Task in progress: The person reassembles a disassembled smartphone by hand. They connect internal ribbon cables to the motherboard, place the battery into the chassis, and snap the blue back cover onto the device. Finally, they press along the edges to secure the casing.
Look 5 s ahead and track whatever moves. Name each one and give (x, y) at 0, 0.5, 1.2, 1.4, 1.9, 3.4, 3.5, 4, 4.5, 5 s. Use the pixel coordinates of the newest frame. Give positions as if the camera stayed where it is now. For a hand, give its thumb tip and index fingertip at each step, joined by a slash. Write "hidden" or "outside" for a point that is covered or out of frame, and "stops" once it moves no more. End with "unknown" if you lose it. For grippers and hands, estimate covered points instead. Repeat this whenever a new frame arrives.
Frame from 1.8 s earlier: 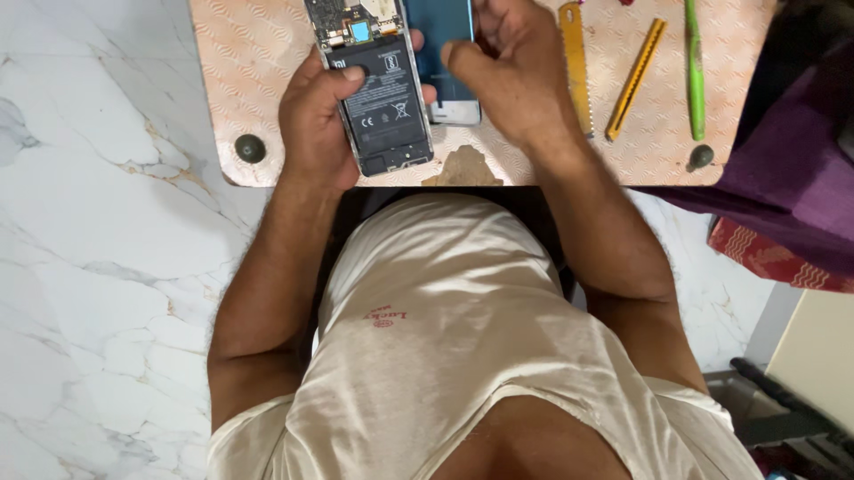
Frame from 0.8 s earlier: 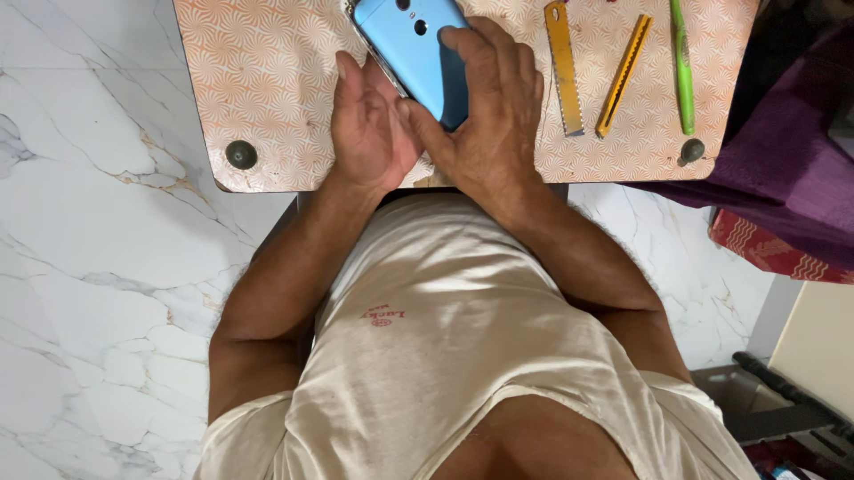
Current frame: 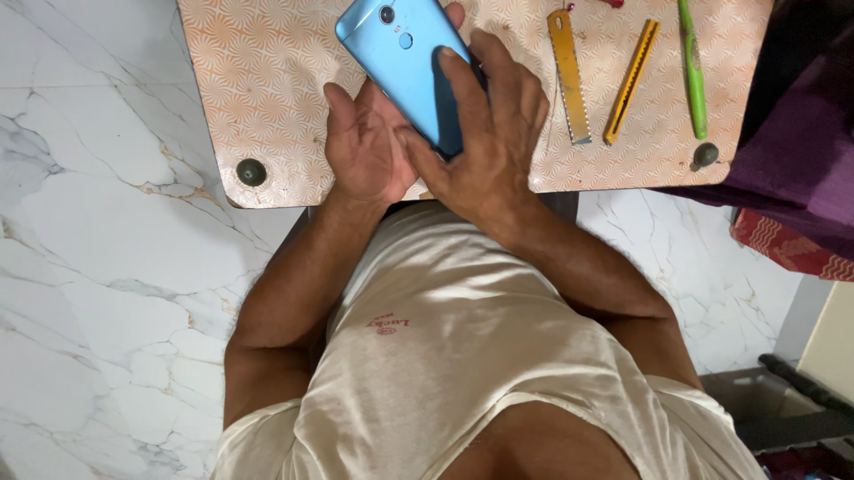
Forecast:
white smartphone body with battery: (411, 73) (416, 76) (421, 76) (425, 82) (431, 89) (438, 95) (440, 95) (444, 96) (450, 92) (449, 91)
blue phone back cover: (411, 71) (417, 75) (433, 72) (436, 79) (482, 74) (489, 74) (493, 80) (469, 85) (458, 86) (455, 87)
left hand: (320, 89)/(421, 22) (320, 99)/(421, 18) (330, 85)/(424, 34) (351, 74)/(430, 36) (332, 65)/(436, 42) (400, 90)/(430, 38) (406, 90)/(430, 37) (424, 92)/(423, 26) (433, 97)/(421, 23) (432, 104)/(422, 26)
right hand: (407, 131)/(452, 52) (423, 141)/(472, 67) (434, 128)/(467, 51) (428, 131)/(462, 42) (489, 120)/(500, 41) (496, 140)/(497, 49) (497, 141)/(500, 56) (472, 150)/(500, 81) (458, 150)/(480, 75) (461, 157)/(478, 82)

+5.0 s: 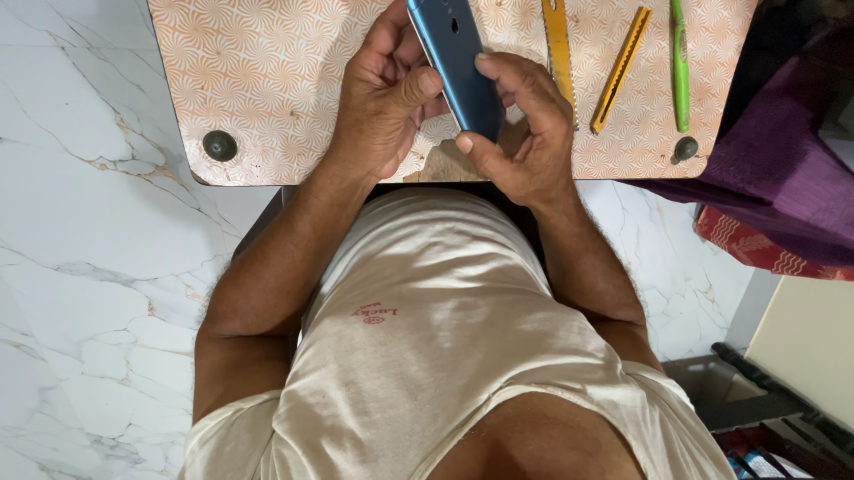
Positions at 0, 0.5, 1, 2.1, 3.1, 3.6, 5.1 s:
white smartphone body with battery: (452, 65) (447, 70) (445, 83) (456, 90) (436, 74) (456, 86) (453, 113)
blue phone back cover: (459, 61) (454, 67) (453, 80) (462, 90) (436, 74) (452, 96) (453, 121)
left hand: (435, 77)/outside (431, 83)/(433, 25) (426, 81)/(429, 66) (419, 78)/(430, 73) (428, 78)/(427, 65) (427, 91)/(411, 62) (424, 123)/(413, 97)
right hand: (460, 136)/(484, 57) (454, 149)/(476, 63) (461, 152)/(474, 77) (459, 147)/(477, 84) (448, 137)/(493, 62) (482, 118)/(505, 99) (480, 134)/(495, 112)

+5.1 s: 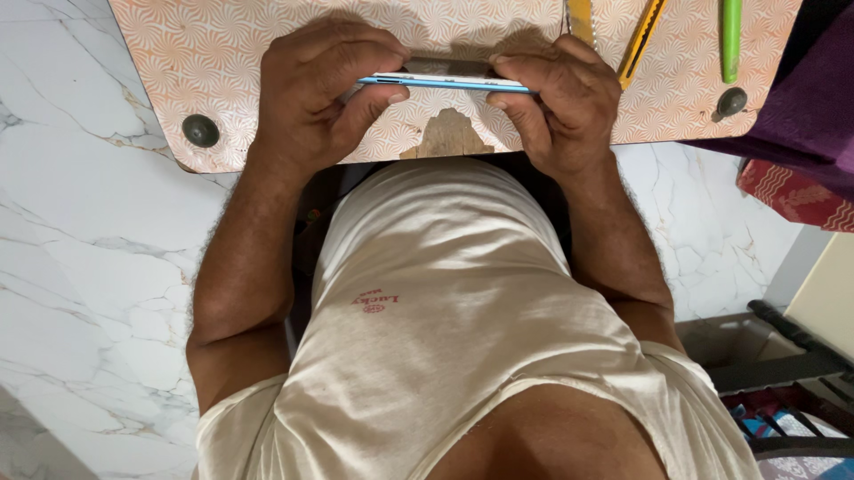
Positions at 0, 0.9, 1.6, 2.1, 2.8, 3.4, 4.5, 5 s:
white smartphone body with battery: (450, 75) (450, 76) (448, 71) (454, 68) (452, 71) (448, 75) (461, 78) (469, 71)
blue phone back cover: (450, 84) (449, 88) (448, 79) (454, 75) (452, 78) (447, 82) (460, 83) (467, 80)
left hand: (414, 91)/(397, 60) (422, 101)/(403, 69) (415, 85)/(401, 54) (414, 79)/(404, 49) (413, 84)/(404, 55) (411, 86)/(399, 59) (471, 88)/(454, 67) (460, 87)/(440, 69)
right hand: (485, 97)/(503, 68) (460, 105)/(481, 62) (470, 93)/(493, 59) (447, 92)/(466, 54) (445, 92)/(466, 63) (480, 93)/(501, 69) (479, 99)/(504, 64) (498, 96)/(515, 64)

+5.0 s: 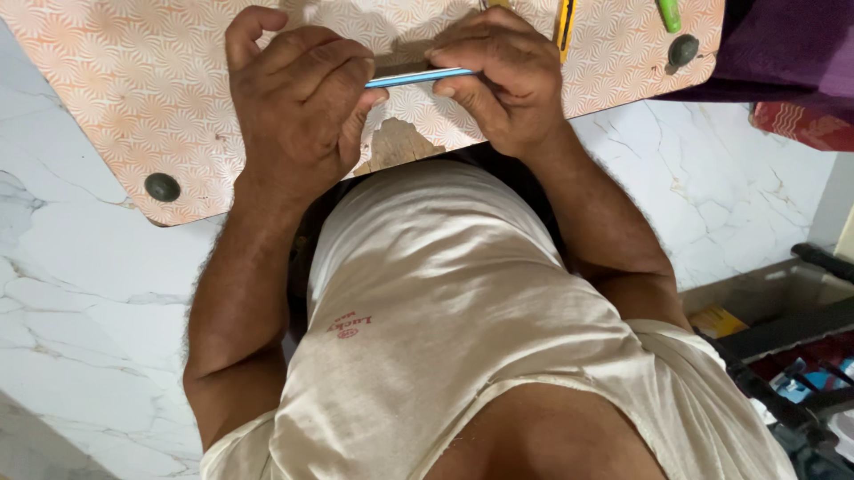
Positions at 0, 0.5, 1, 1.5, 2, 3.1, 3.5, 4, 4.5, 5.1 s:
white smartphone body with battery: (390, 73) (377, 74) (376, 87) (356, 81) (356, 80) (353, 74) (343, 68) (317, 71) stops
blue phone back cover: (390, 83) (383, 75) (375, 66) (356, 76) (356, 76) (352, 71) (342, 65) (316, 67) stops
left hand: (379, 91)/(362, 77) (358, 82)/(333, 18) (382, 78)/(361, 56) (408, 72)/(401, 39) (404, 71)/(395, 47) (338, 78)/(330, 58) (337, 82)/(317, 55) (310, 85)/(293, 55) (303, 83)/(292, 56) (318, 73)/(296, 51)
right hand: (427, 91)/(437, 56) (443, 82)/(432, 64) (437, 76)/(442, 10) (422, 62)/(429, 30) (422, 67)/(431, 38) (381, 80)/(372, 48) (380, 66)/(368, 45) (344, 80)/(328, 48) (343, 78)/(316, 50) (336, 73)/(315, 47)

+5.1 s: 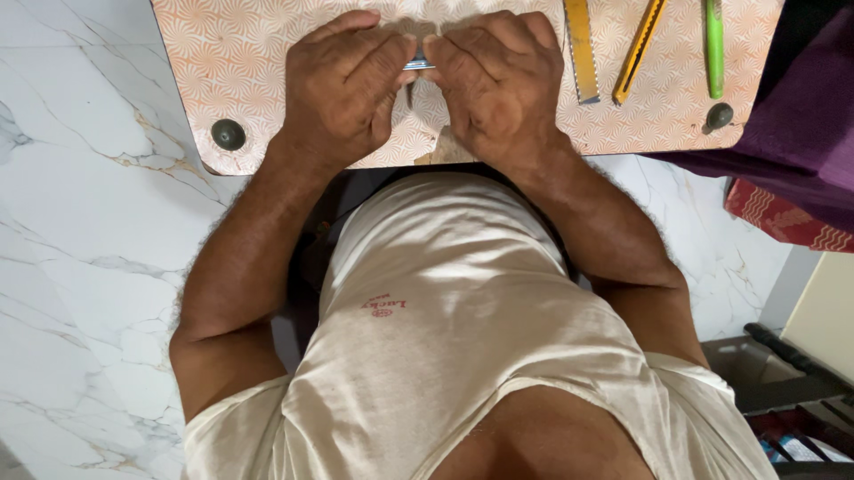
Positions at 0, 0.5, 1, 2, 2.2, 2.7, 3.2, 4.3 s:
white smartphone body with battery: (422, 65) (480, 67) (512, 86) (515, 86) (514, 52) (458, 68) (464, 65) (468, 59)
blue phone back cover: (422, 61) (481, 61) (513, 81) (516, 81) (515, 48) (458, 71) (463, 67) (465, 78)
left hand: (420, 63)/(412, 39) (465, 74)/(456, 34) (508, 97)/(508, 49) (510, 82)/(518, 46) (492, 56)/(491, 22) (453, 77)/(445, 43) (440, 67)/(436, 45) outside/(387, 31)
right hand: (434, 67)/(432, 39) (492, 71)/(510, 31) (511, 89)/(530, 56) (510, 82)/(533, 60) (512, 68)/(534, 24) (465, 81)/(477, 49) (471, 82)/(495, 50) (503, 85)/(520, 59)

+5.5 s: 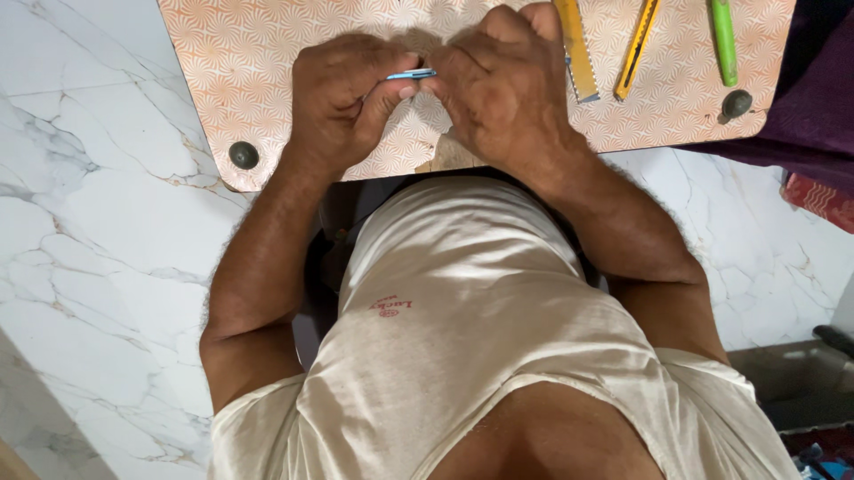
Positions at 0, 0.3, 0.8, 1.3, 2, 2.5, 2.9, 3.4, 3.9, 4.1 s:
white smartphone body with battery: (447, 72) (448, 70) (451, 61) (475, 66) (485, 58) (453, 81) (429, 66) (453, 59) (474, 53) (480, 36)
blue phone back cover: (447, 76) (448, 74) (451, 67) (475, 71) (484, 64) (453, 86) (428, 76) (453, 67) (474, 55) (480, 37)
left hand: (422, 84)/(413, 61) (418, 84)/(411, 59) (421, 75)/(415, 53) (474, 83)/(466, 43) (480, 71)/(467, 49) (433, 94)/(426, 72) (421, 64)/(408, 59) (422, 75)/(406, 58) (447, 70)/(436, 54) (436, 39)/(444, 25)
right hand: (431, 85)/(433, 58) (435, 89)/(442, 59) (456, 70)/(468, 50) (483, 86)/(490, 41) (485, 76)/(497, 42) (445, 94)/(459, 71) (420, 82)/(438, 56) (477, 67)/(489, 52) (524, 35)/(523, 37) (507, 31)/(514, 25)

